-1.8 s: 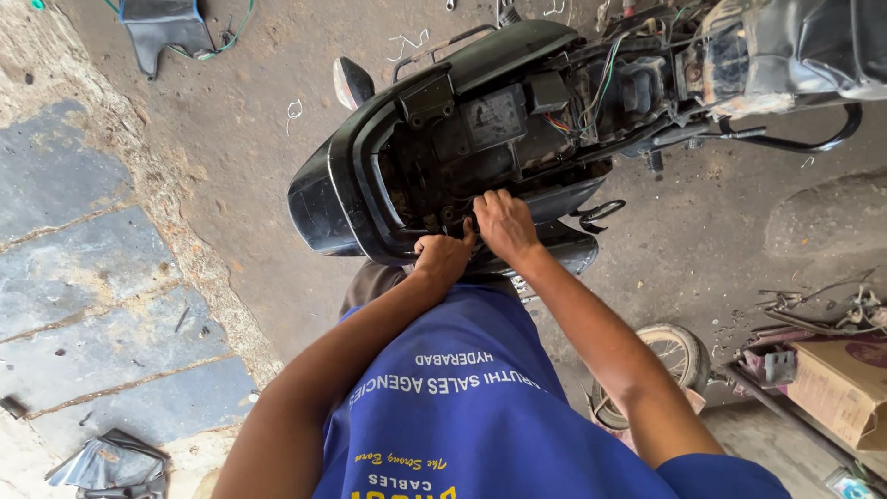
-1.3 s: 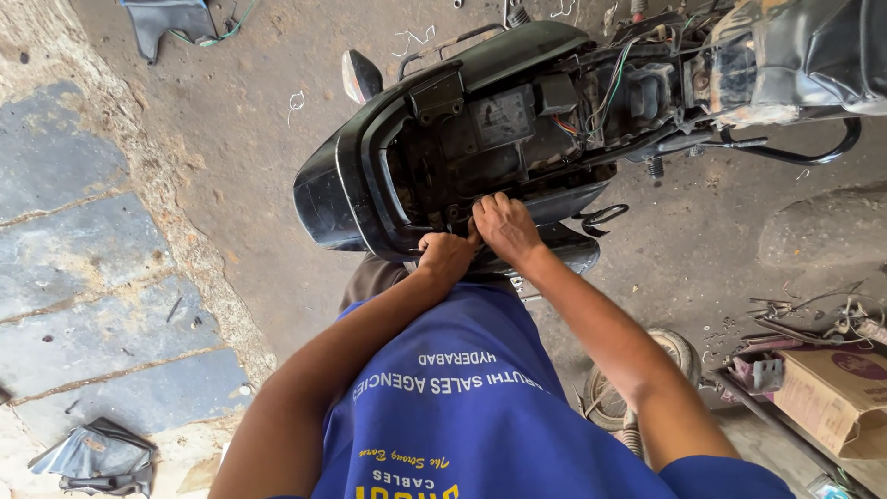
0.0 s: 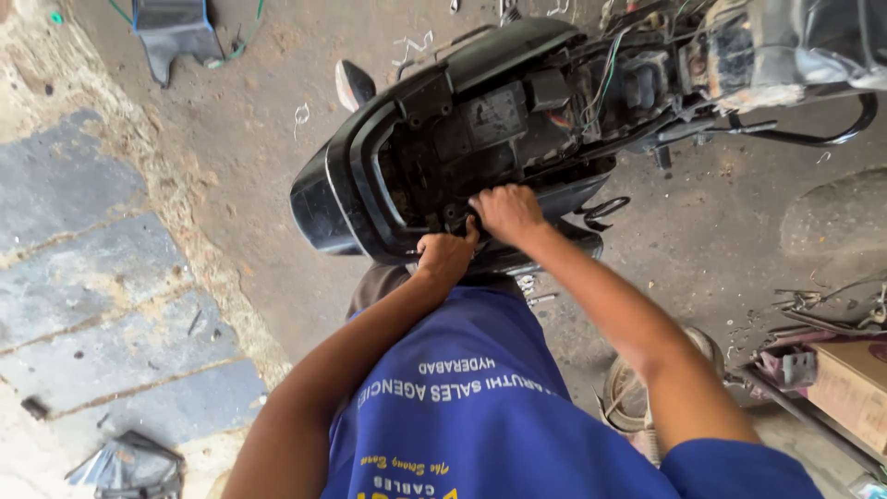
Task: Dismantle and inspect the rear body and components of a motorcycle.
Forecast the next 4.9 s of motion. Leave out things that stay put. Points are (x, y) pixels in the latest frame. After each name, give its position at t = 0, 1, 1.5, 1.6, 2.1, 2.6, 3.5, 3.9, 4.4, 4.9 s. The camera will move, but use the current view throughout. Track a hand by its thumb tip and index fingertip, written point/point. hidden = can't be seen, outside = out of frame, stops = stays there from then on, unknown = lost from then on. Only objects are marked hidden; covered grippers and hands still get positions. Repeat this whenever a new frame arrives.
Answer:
black motorcycle grab rail: (346, 177) (358, 202) (358, 202) (358, 202) (382, 215) (383, 209) (385, 205) (374, 212) (355, 216) (352, 205)
short steel bolt: (474, 204) (486, 207) (493, 209) (493, 209) (493, 209) (493, 209) (493, 209) (493, 209) (493, 209) hidden
short steel bolt: hidden (507, 228) (489, 250) (482, 260) (482, 234) (478, 231) hidden hidden hidden (484, 220)
left hand: (460, 248)/(472, 215) (487, 253)/(473, 222) (491, 257)/(478, 241) (485, 269)/(471, 256) (497, 268)/(484, 256) (493, 271)/(487, 277) (484, 272)/(484, 275) (480, 280)/(473, 274) (475, 277)/(466, 272) (472, 268)/(462, 260)
right hand: (471, 202)/(487, 202) (550, 198)/(498, 196) (504, 244)/(488, 235) (489, 263)/(481, 254) (488, 234)/(486, 224) (480, 231)/(480, 219) (454, 267)/(455, 252) (446, 275)/(447, 257) (447, 274)/(451, 261) (486, 227)/(485, 215)

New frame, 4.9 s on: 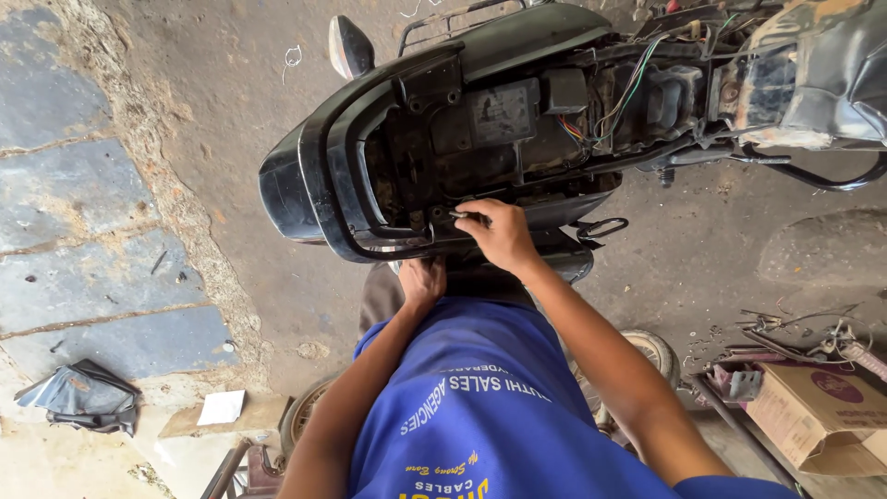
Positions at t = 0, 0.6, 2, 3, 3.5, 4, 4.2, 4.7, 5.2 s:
black motorcycle grab rail: (315, 173) (330, 169) (300, 163) (311, 158) (320, 152) (323, 149) (320, 165) (347, 195) (334, 187)
short steel bolt: (457, 213) (433, 211) (429, 207) (435, 204) (436, 203) (450, 192) (437, 200) (461, 194) hidden
left hand: (440, 255)/(431, 245) (443, 251)/(436, 248) (360, 212)/(362, 214) (370, 204)/(367, 211) (378, 213)/(374, 219) (383, 216)/(367, 209) (376, 218)/(355, 204) (369, 181)/(318, 123) (417, 56)/(427, 10)
right hand: (458, 222)/(459, 207) (440, 214)/(444, 211) (451, 213)/(445, 194) (440, 195)/(458, 209) (446, 192)/(462, 202) (452, 185)/(461, 202) (446, 190)/(460, 198) (450, 193)/(463, 193) (463, 182)/(463, 169)

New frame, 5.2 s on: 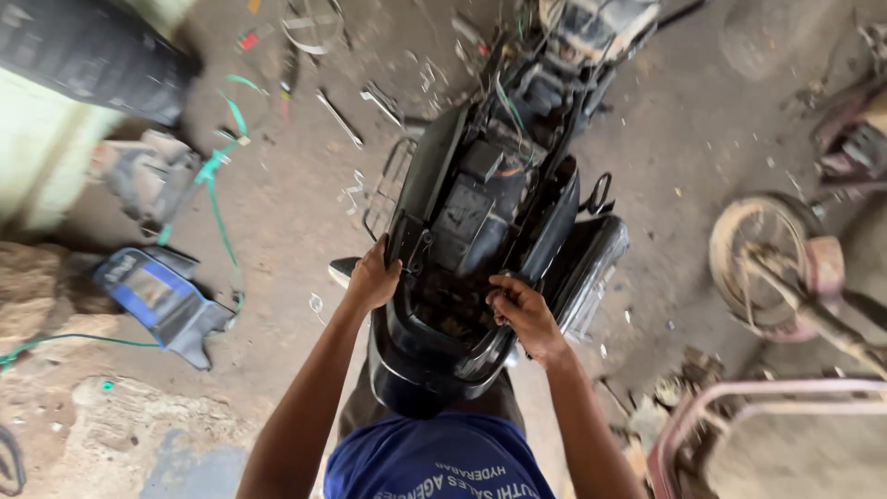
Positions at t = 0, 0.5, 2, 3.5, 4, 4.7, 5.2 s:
short steel bolt: hidden (445, 259) (413, 278) stops
right hand: (494, 297)/(486, 286) (449, 256)/(449, 252) (429, 287)/(418, 274) (411, 268)/(429, 286) stops

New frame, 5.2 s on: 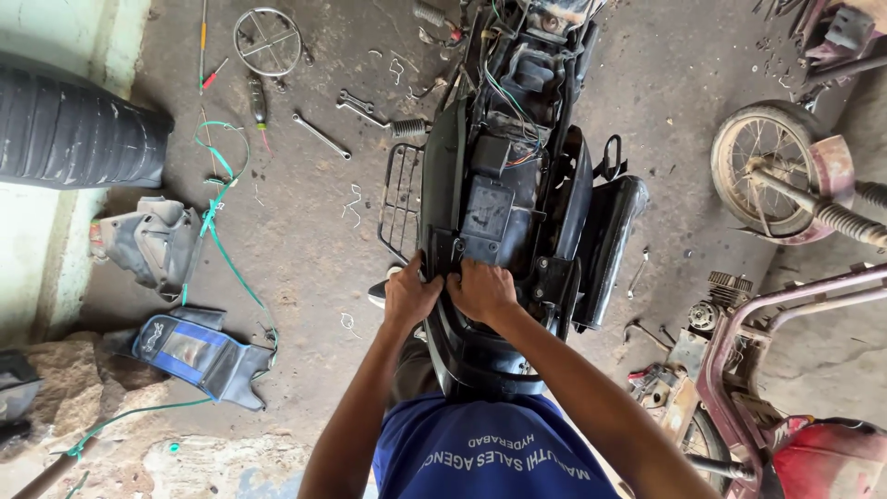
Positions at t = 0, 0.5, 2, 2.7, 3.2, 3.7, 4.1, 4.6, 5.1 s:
black motorcycle grab rail: (488, 374) (487, 374) (489, 376) (488, 377) (488, 379) (488, 379) (488, 374) (485, 345) (485, 345)
left hand: (439, 279)/(417, 250) (440, 281)/(418, 248) (438, 277)/(421, 248) (436, 278)/(420, 250) (437, 280)/(417, 249) (435, 281)/(417, 250) (434, 279)/(416, 248) (382, 336)/(367, 333) (363, 430)/(349, 432)
right hand: (454, 274)/(469, 281) (466, 278)/(472, 277) (460, 251)/(468, 246) (462, 239)/(476, 254) (469, 247)/(470, 235) (451, 244)/(468, 255) (454, 248)/(468, 245) (454, 236)/(471, 242) (459, 237)/(472, 235)

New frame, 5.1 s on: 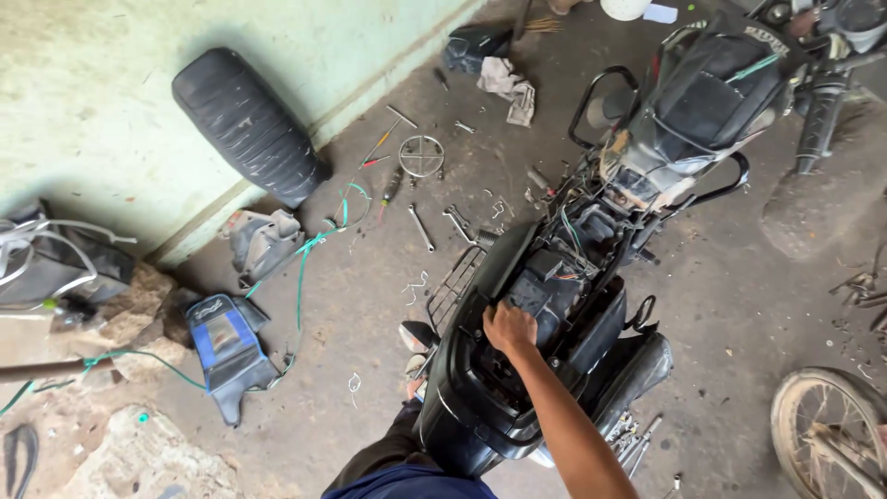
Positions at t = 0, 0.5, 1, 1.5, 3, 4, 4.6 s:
long steel spanner: (459, 226) (459, 226) (459, 226) (459, 226) (446, 205) (487, 443) (583, 315)
black motorcycle grab rail: (478, 423) (478, 423) (478, 423) (478, 423) (478, 423) (450, 348) (458, 379)
short steel bolt: (488, 312) (497, 316) hidden hidden hidden (487, 269) (487, 269)
left hand: (321, 452)/(307, 452) (396, 375)/(396, 367) (377, 277)/(374, 286) (315, 209)/(322, 210) (294, 189)/(294, 204) (443, 329)/(462, 301) (459, 367)/(457, 329)
right hand: (489, 306)/(500, 314) (496, 310)/(504, 316) (492, 305)/(497, 316) (450, 214)/(446, 225) (424, 153)/(423, 150) (517, 406)/(496, 406) (543, 346)/(541, 342)

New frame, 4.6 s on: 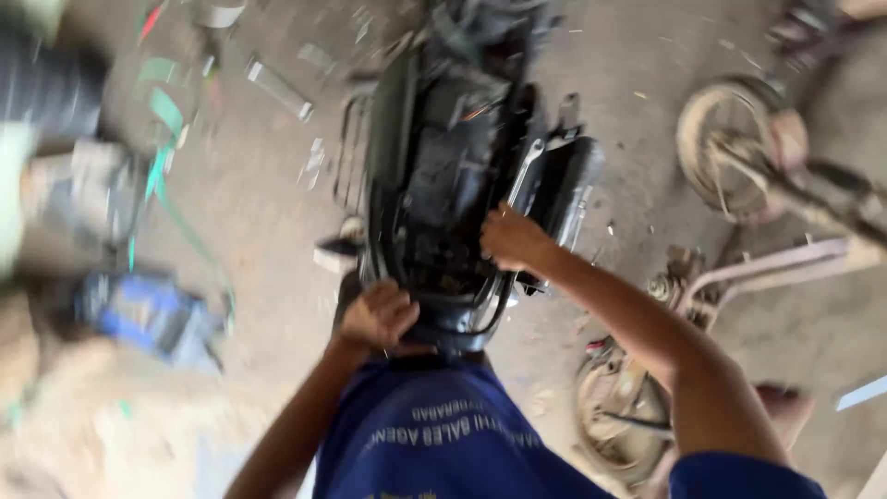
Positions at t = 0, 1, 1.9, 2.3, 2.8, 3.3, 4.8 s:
long steel spanner: (523, 177) (530, 302) (502, 157) (530, 149) (525, 187) (509, 161) (552, 182)
left hand: (435, 349)/(412, 309) (540, 273)/(559, 285) (451, 366)/(410, 311) (450, 367)/(411, 311) stops
right hand: (503, 258)/(499, 251) (586, 287)/(562, 280) (505, 248)/(507, 243) (509, 251)/(520, 244) (489, 259)/(510, 260) (498, 252)/(504, 247) (493, 250)/(508, 241)

